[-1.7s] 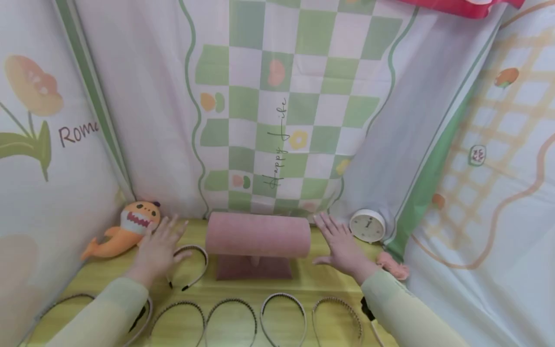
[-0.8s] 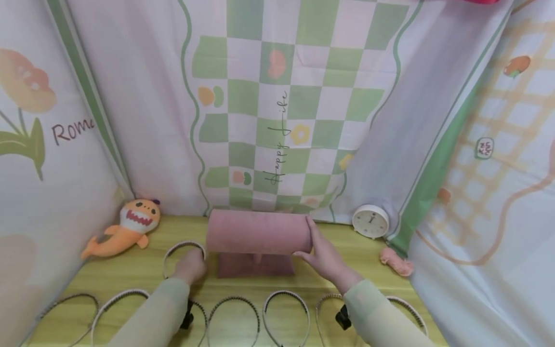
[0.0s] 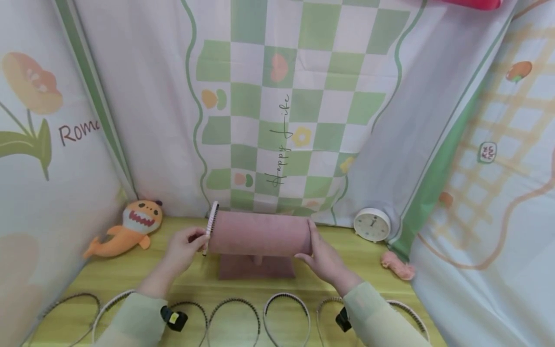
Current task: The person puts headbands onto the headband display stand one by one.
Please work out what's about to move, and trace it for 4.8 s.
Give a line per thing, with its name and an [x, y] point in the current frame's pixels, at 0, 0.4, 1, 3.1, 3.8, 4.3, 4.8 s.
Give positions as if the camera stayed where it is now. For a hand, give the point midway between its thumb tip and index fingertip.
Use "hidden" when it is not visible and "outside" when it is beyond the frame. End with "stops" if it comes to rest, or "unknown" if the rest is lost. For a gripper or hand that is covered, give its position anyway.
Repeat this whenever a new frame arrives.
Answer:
white pearl headband: [211, 224] [220, 224] [232, 234] [267, 233] stops
dark beaded headband: [76, 295] [76, 295] [76, 295] hidden [220, 225] [225, 229] [241, 231]
left hand: [220, 237] [228, 239] [247, 231] [110, 272] [230, 224] [238, 227] [253, 234]

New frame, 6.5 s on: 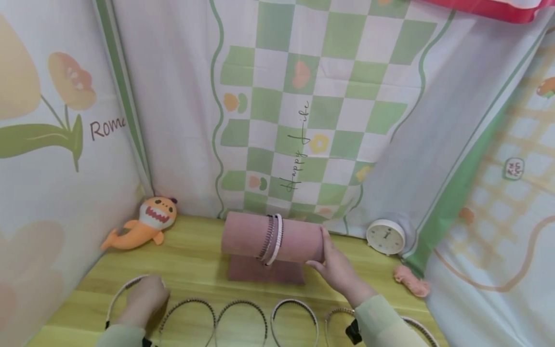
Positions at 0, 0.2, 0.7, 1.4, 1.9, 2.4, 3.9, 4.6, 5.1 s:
white pearl headband: [132, 281] [157, 255] [212, 219] [234, 224] [234, 230] [256, 234] [262, 235] stops
dark beaded headband: [191, 300] [191, 300] [191, 300] [191, 300] [191, 300] hidden hidden [228, 221] [237, 229]
left hand: [174, 293] [183, 271] [220, 232] [243, 231] [246, 234] [267, 239] unknown

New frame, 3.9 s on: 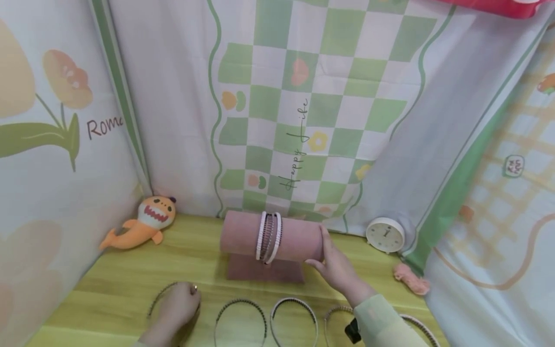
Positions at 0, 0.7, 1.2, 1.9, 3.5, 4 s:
dark beaded headband: hidden [226, 221] [236, 229] [246, 231] [255, 233] [255, 233]
dark beaded headband: [241, 300] [241, 300] [241, 300] [241, 300] [211, 259] [228, 221]

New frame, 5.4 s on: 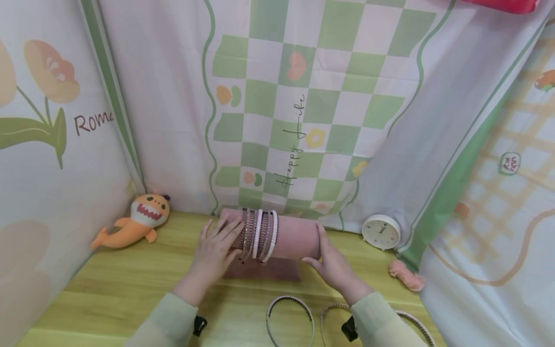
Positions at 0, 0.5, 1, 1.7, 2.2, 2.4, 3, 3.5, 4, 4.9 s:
white pearl headband: [290, 297] [290, 297] [290, 297] [228, 285] [216, 229] [227, 224] [232, 225] [234, 228] stops
metallic beaded headband: [336, 306] [336, 306] [336, 306] [336, 306] [336, 306] [336, 306] [336, 306] [336, 306] [336, 306] [347, 291]
left hand: [254, 238] [258, 244] [282, 315] [227, 281] [221, 219] [232, 211] [242, 213] [243, 229] [240, 226] [237, 229]
right hand: [323, 239] [322, 239] [322, 239] [322, 239] [322, 239] [322, 238] [322, 238] [322, 239] [323, 238] [337, 305]

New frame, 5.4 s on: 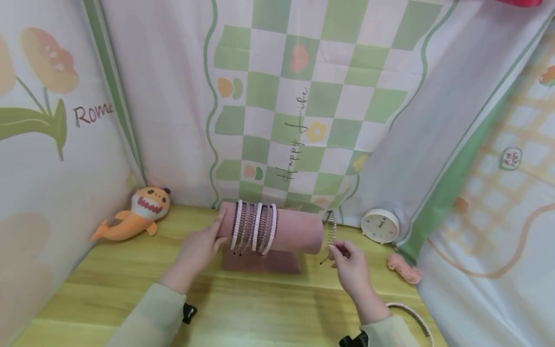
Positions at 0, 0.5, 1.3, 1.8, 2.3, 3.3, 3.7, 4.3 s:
metallic beaded headband: [332, 225] [311, 227] [293, 229] [282, 229] stops
white pearl headband: [409, 308] [409, 308] [409, 308] [409, 308] [407, 309] [316, 225] [317, 228] hidden
right hand: [340, 246] [325, 248] [303, 233] [315, 235] [385, 316] [328, 247] [321, 248] unknown

